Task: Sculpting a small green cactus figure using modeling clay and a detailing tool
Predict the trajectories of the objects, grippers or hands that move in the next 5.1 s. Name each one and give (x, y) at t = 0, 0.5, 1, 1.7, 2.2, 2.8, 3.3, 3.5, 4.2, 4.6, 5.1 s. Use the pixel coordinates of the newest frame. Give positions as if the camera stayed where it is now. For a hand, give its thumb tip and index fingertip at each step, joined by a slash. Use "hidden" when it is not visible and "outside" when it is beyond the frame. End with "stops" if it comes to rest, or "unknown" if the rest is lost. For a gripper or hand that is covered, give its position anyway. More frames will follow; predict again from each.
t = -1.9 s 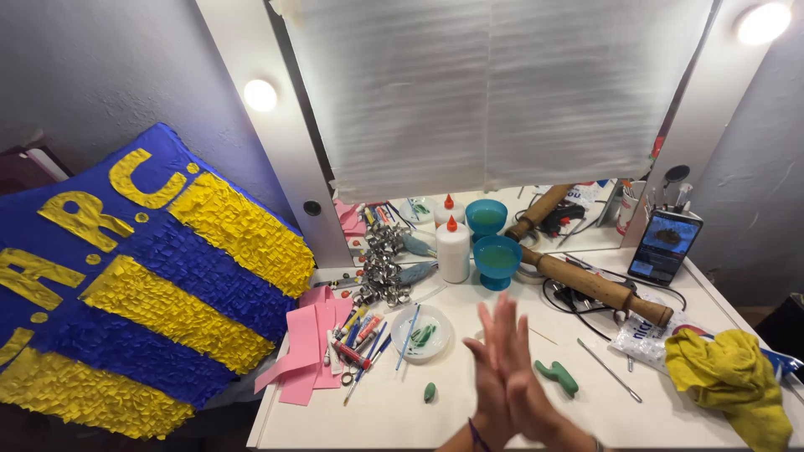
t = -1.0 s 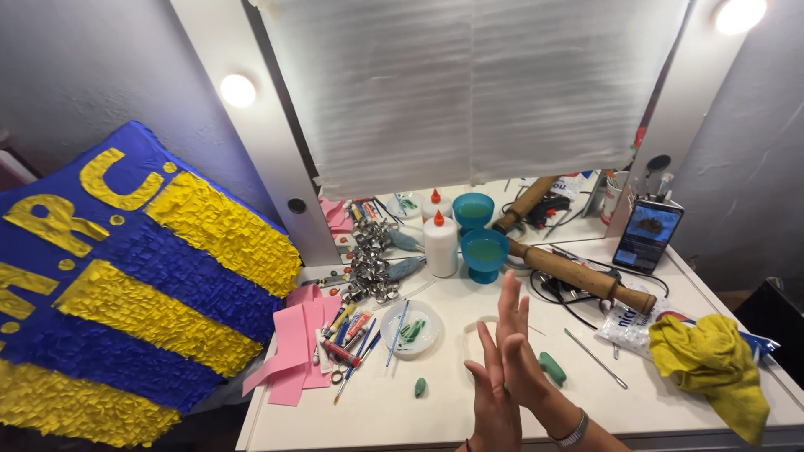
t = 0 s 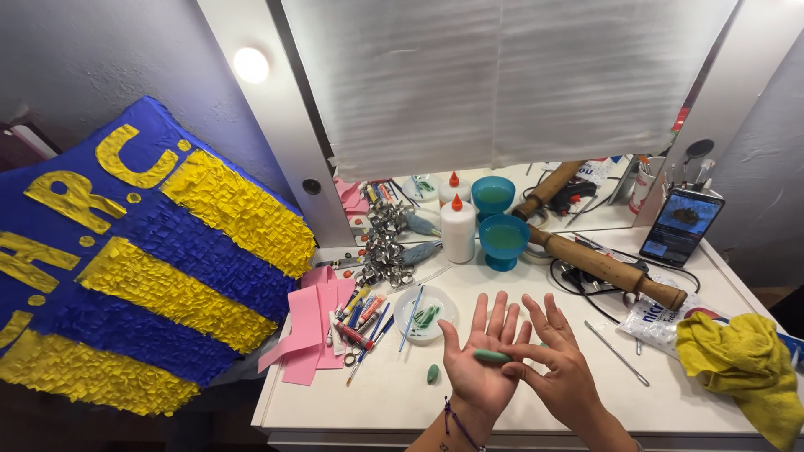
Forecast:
small curved green clay roll: (491, 357) (527, 347) (525, 349) (530, 352) (532, 354) (549, 355) (609, 451) outside outside (678, 418) (575, 386)
left hand: (440, 319)/(485, 293) (517, 346)/(522, 345) (530, 364)/(523, 345) (504, 336)/(539, 364) (527, 354)/(538, 367) (521, 355)/(551, 365) (618, 359)/(605, 364) (677, 351)/(688, 332) (690, 344)/(717, 297) (616, 376)/(627, 369) (567, 382)/(593, 396)
right hand: (507, 366)/(501, 351) (536, 350)/(534, 336) (542, 347)/(534, 336) (547, 351)/(540, 338) (547, 352)/(538, 337) (561, 346)/(553, 331) (617, 444)/(613, 428) outside outside (700, 419)/(705, 393) (594, 383)/(578, 342)

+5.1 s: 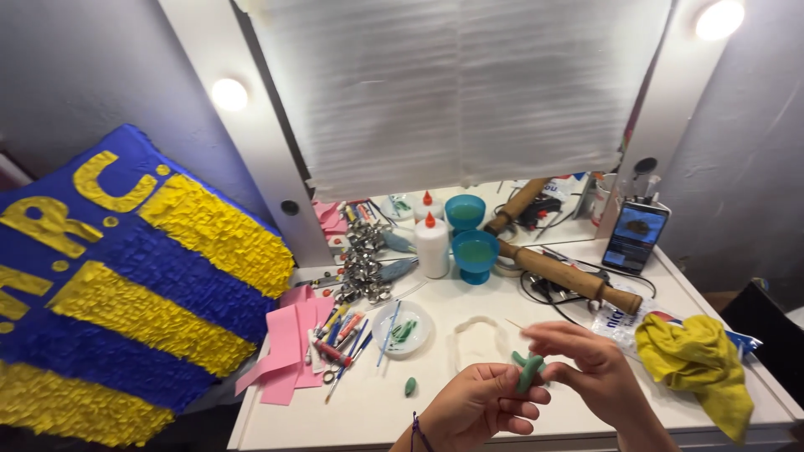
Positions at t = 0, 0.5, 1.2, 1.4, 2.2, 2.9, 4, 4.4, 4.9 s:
small curved green clay roll: (528, 375) (506, 377) (496, 364) (501, 367) (486, 357) (490, 365) (489, 360) (487, 355) (455, 375)
left hand: (521, 372)/(544, 383) (497, 380)/(518, 390) (473, 344)/(521, 381) (478, 349)/(517, 375) (482, 358)/(483, 347) (489, 366)/(488, 361) (484, 358)/(485, 350) (492, 362)/(491, 343) (457, 375)/(456, 366)
right hand: (543, 369)/(528, 336) (521, 362)/(491, 348) (513, 348)/(501, 357) (511, 347)/(497, 355) (500, 367)/(494, 349) (504, 376)/(500, 366) (506, 376)/(513, 337) (507, 367)/(507, 348) (553, 332)/(553, 329)

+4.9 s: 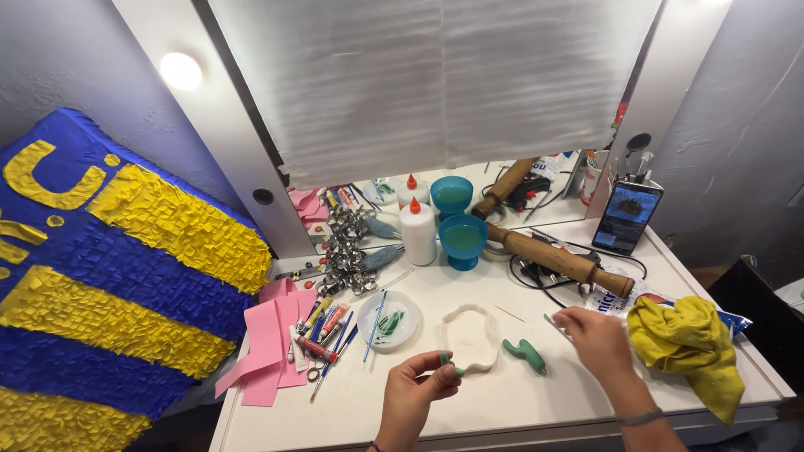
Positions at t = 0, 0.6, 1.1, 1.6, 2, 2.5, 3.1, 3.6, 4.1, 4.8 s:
small curved green clay roll: (451, 367) (438, 389) hidden hidden hidden hidden hidden hidden hidden hidden
wooden toothpick: (509, 314) (502, 311) (480, 348) (481, 353) (481, 356) (480, 355) (481, 355) (485, 349) (487, 359) (502, 377)
left hand: (453, 367)/(452, 356) (430, 373)/(427, 371) (476, 345)/(471, 329) (482, 349)/(482, 340) (479, 349)/(479, 347) (478, 348)/(475, 351) (480, 348)/(475, 354) (482, 346)/(479, 352) (487, 349)/(483, 349) (499, 363)/(497, 367)
right hand: (556, 318)/(556, 315) (529, 315)/(520, 317) (499, 345)/(494, 341) (493, 348)/(492, 348) (492, 350)/(489, 349) (490, 350)/(491, 351) (492, 349)/(491, 351) (494, 345)/(495, 346) (495, 351)/(495, 349) (509, 362)/(511, 373)

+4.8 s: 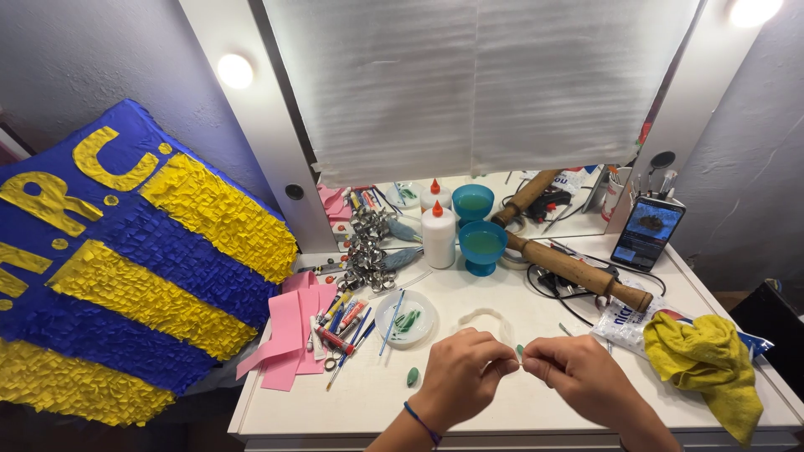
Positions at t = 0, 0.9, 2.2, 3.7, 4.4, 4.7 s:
wooden toothpick: (520, 364) (504, 359) (544, 383) (560, 420) (515, 394) (506, 406)
left hand: (514, 361)/(513, 365) (497, 350)/(503, 356) (541, 371)/(553, 382) (571, 431)/(562, 427) (457, 381)/(463, 379) (450, 377)/(432, 388)
right hand: (524, 362)/(525, 373) (570, 338)/(566, 341) (546, 388)/(547, 374) outside/(581, 414) (524, 400)/(512, 387) (511, 409)/(508, 410)

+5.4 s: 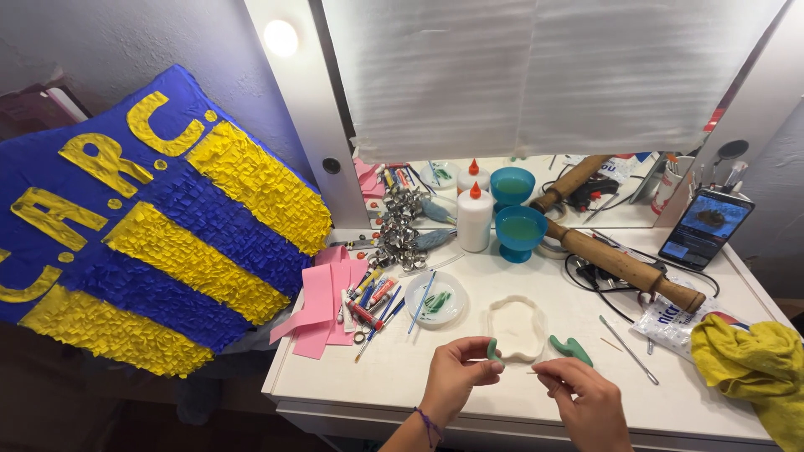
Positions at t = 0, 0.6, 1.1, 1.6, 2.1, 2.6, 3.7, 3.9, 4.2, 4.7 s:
small curved green clay roll: (494, 353) (508, 354) (515, 357) (517, 358) (520, 359) (521, 362) (525, 362) stops
left hand: (503, 366)/(497, 345) (516, 368)/(510, 344) (522, 373)/(514, 349) (527, 380)/(516, 352) (525, 376)/(520, 349) (529, 379)/(521, 354) (531, 379)/(524, 352) stops
right hand: (542, 377)/(534, 369) (540, 371)/(541, 372) (543, 371)/(544, 372) (537, 370)/(536, 369) (547, 371)/(549, 376) (547, 373)/(547, 380) (547, 378)/(549, 381) (546, 378)/(547, 381) (543, 379)/(545, 381) (553, 385)/(549, 373)

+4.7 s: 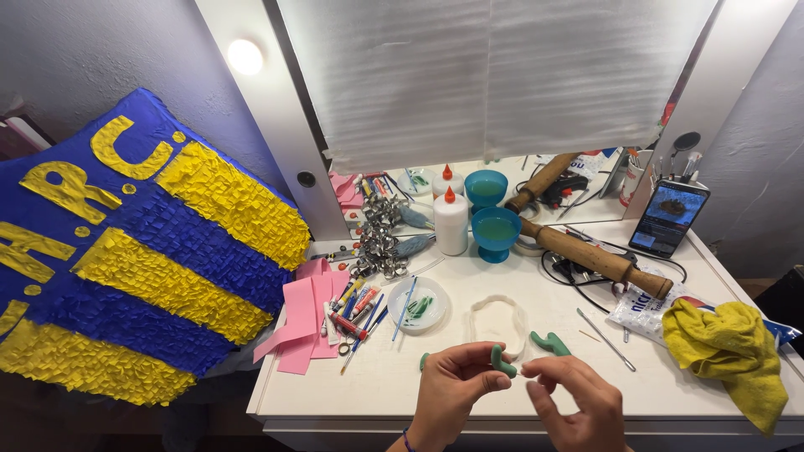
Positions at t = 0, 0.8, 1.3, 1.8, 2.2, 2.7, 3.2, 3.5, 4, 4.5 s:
small curved green clay roll: (501, 363) (611, 337) (597, 335) (593, 339) (591, 337) (589, 338) (588, 335) (587, 331) stops
green clay cactus body: (550, 344) (550, 344) (559, 345) (564, 353) (559, 344) (555, 337) (553, 330) stops
left hand: (512, 380)/(506, 349) (530, 349)/(529, 329) (574, 354)/(542, 340) (572, 370)/(557, 346) (568, 359)/(561, 340) (568, 353)/(558, 318) (574, 346)/(546, 298) (570, 347)/(559, 324) (571, 348)/(547, 310) (565, 342)/(547, 298)
right hand: (530, 383)/(526, 371) (607, 344)/(598, 336) (584, 345)/(586, 331) (587, 346)/(583, 326) (586, 344)/(582, 323) (585, 346)/(587, 331) (585, 342)/(588, 325) (583, 338)/(586, 322) stops

